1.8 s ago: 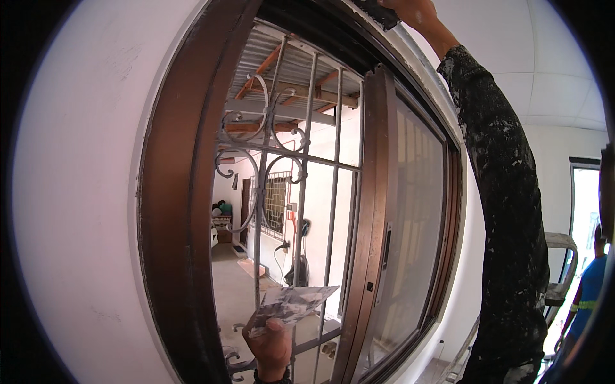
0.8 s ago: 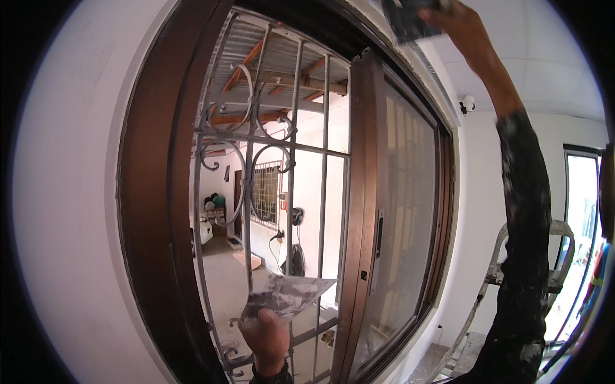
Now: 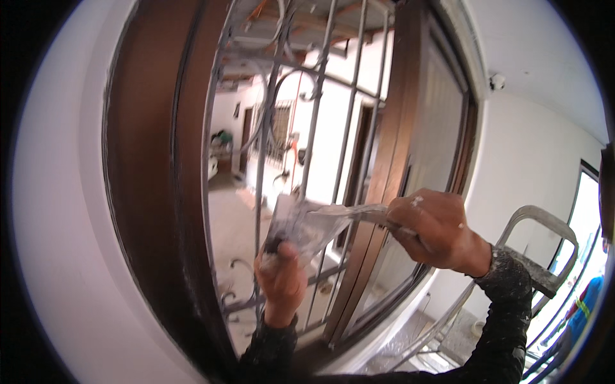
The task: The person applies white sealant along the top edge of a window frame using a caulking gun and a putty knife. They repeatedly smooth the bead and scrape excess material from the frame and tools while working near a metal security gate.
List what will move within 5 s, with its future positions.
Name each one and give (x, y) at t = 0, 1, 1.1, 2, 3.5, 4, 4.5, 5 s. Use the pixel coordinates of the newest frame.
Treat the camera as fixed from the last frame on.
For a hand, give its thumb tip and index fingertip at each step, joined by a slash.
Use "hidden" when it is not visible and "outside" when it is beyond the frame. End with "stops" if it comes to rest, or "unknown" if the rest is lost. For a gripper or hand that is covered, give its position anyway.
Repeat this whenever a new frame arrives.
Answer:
wide grey metal putty scraper: (303, 228) (315, 236) (316, 236) (320, 241) (323, 247) (323, 250) (322, 251) (330, 253)
dark blue-black putty scraper: (370, 215) outside outside outside outside outside outside outside
left hand: (281, 246)/(292, 240) (287, 250)/(289, 232) (288, 251)/(288, 229) (295, 256)/(289, 228) (297, 261)/(297, 237) (296, 262)/(295, 246) (288, 261)/(289, 244) (298, 262)/(300, 245)
right hand: (395, 216)/(396, 207) outside outside outside outside outside outside outside

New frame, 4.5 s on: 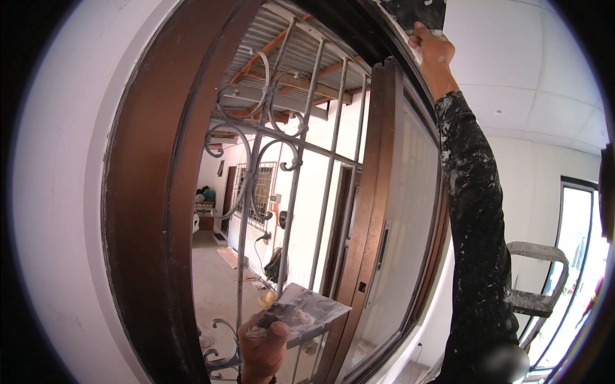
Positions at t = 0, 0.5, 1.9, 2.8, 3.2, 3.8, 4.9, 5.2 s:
wide grey metal putty scraper: (304, 313) (312, 315) (311, 316) (315, 319) (313, 316) (315, 316) (379, 329) (382, 311)
dark blue-black putty scraper: (416, 13) (421, 12) outside (419, 3) outside (431, 42) (444, 302) (437, 334)
left hand: (270, 323)/(271, 306) (280, 324)/(282, 308) (287, 328)/(285, 312) (294, 324)/(291, 345) (287, 327)/(285, 337) (291, 328)/(292, 311) (354, 329)/(362, 312) (370, 320)/(368, 308)
right hand: (416, 26)/(419, 32) (419, 29)/(420, 33) outside/(395, 1) (419, 19)/(419, 27) outside (428, 52)/(430, 59) (461, 296)/(451, 297) (450, 333)/(453, 326)

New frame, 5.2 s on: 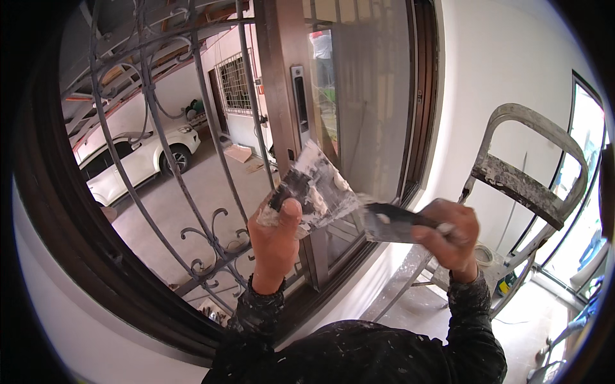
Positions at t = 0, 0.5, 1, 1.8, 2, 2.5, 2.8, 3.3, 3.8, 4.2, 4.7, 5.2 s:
wide grey metal putty scraper: (312, 190) (350, 228) (325, 177) (268, 198) (237, 187) (199, 200) (199, 202) (200, 203) (210, 204) (205, 202) (205, 205) (205, 208)
dark blue-black putty scraper: (396, 224) (394, 197) (406, 215) (360, 127) outside hidden hidden hidden hidden hidden hidden hidden
left hand: (291, 206)/(297, 187) (330, 202)/(343, 193) (303, 190)/(303, 170) (266, 213)/(254, 189) (229, 204)/(225, 181) (185, 216)/(188, 199) (184, 218)/(192, 201) (183, 219)/(191, 201) (193, 219)/(198, 201) (190, 219)/(195, 201) stops
right hand: (414, 226)/(421, 215) (417, 178)/(397, 170) (415, 223)/(425, 213) (399, 165)/(408, 161) outside unknown

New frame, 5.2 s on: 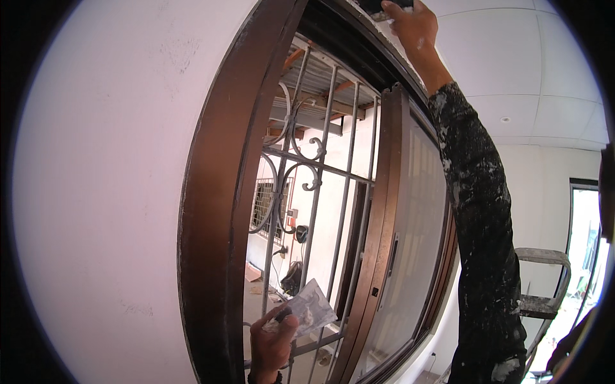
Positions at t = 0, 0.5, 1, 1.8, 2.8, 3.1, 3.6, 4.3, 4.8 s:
wide grey metal putty scraper: (307, 310) (310, 310) (311, 310) (313, 313) (294, 325) (278, 321) (321, 327) (298, 358) (318, 349)
dark blue-black putty scraper: (382, 6) (380, 16) (420, 40) (371, 7) (465, 146) (480, 193) (416, 373) outside outside
left hand: (293, 315)/(293, 304) (293, 317)/(293, 306) (293, 317)/(296, 309) (296, 320)/(299, 312) (275, 324)/(279, 322) (276, 321)/(261, 299) (309, 316)/(322, 297) (289, 340)/(290, 331) (306, 334)/(314, 327)
right hand: (387, 6)/(396, 11) (389, 6)/(401, 11) (419, 51)/(430, 55) outside (456, 95)/(464, 97) (483, 207)/(480, 205) (427, 381)/(419, 382) outside outside

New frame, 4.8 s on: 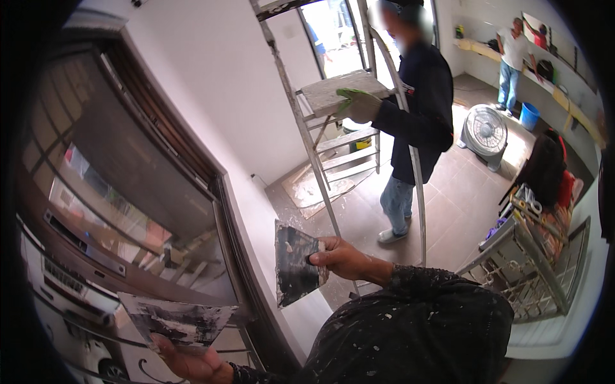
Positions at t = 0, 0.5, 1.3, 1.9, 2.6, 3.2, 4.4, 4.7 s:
wide grey metal putty scraper: (177, 323) (183, 306) (180, 306) (179, 304) (184, 298) (218, 293) (271, 281) (314, 263)
dark blue-black putty scraper: (297, 262) (302, 263) (303, 266) (305, 265) (303, 262) (334, 203) (359, 229) (390, 208)
left hand: (148, 337)/(144, 313) (157, 315)/(153, 297) (156, 317)/(157, 303) (158, 314)/(149, 299) (170, 310)/(161, 291) (194, 295)/(196, 270) (242, 277)/(256, 262) (288, 271)/(293, 252)
right hand: (311, 257)/(299, 256) (316, 257)/(302, 255) (317, 257)/(304, 259) (319, 257)/(303, 259) (317, 256)/(304, 258) (353, 201)/(329, 196) (373, 217)/(357, 221) (399, 203)/(385, 209)

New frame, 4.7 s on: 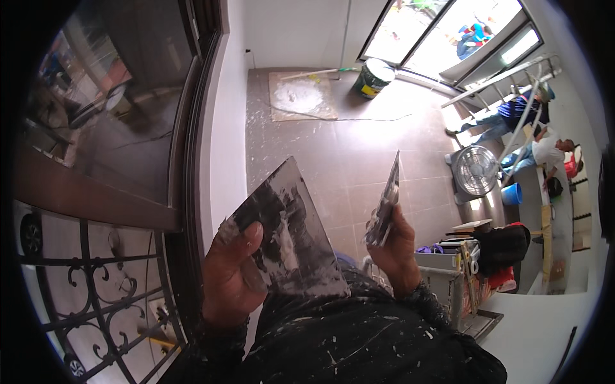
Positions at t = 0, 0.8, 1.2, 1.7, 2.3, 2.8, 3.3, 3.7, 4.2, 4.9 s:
wide grey metal putty scraper: (282, 235) (379, 134) (393, 120) (324, 120) (88, 187) hidden hidden hidden hidden hidden
dark blue-black putty scraper: (386, 202) (396, 103) (426, 91) (385, 130) (322, 69) hidden hidden hidden hidden hidden
left hand: (245, 232)/(260, 202) (363, 122)/(357, 110) (377, 104)/(379, 93) (298, 121)/(298, 103) unknown
right hand: (398, 204)/(381, 199) (415, 100)/(405, 94) (433, 76)/(419, 73) (393, 121)/(384, 122) (351, 66)/(331, 58) unknown

